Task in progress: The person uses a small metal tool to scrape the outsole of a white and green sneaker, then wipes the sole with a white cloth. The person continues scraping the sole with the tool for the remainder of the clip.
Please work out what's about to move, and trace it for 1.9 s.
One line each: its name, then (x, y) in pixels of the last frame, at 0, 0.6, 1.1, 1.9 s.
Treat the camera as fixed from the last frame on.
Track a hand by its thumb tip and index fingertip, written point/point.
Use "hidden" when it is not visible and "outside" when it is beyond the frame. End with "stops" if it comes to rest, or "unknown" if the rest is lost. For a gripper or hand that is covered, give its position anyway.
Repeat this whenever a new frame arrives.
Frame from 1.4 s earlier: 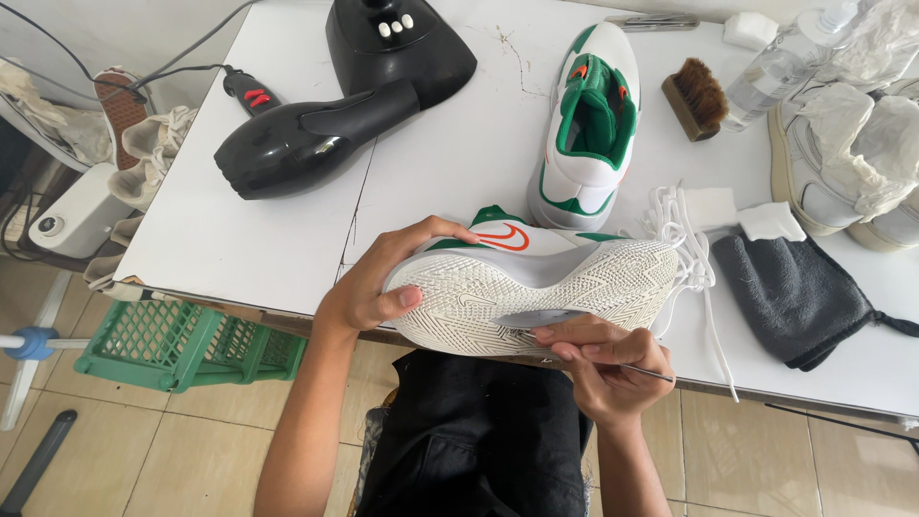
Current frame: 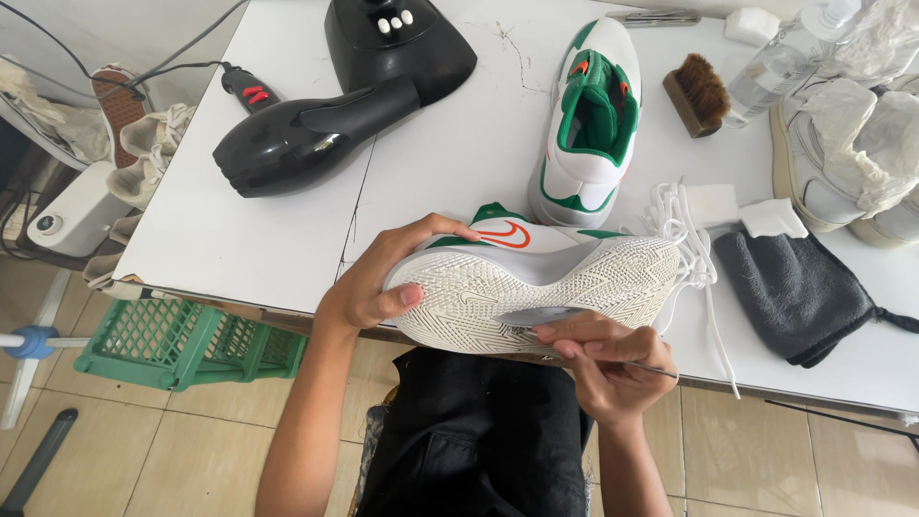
thin metal scraping tool: (600, 355) (586, 370) (581, 373) (571, 387)
right hand: (558, 342)/(601, 360) (539, 348)/(577, 372) (535, 363)/(571, 372) (530, 366)/(562, 386)

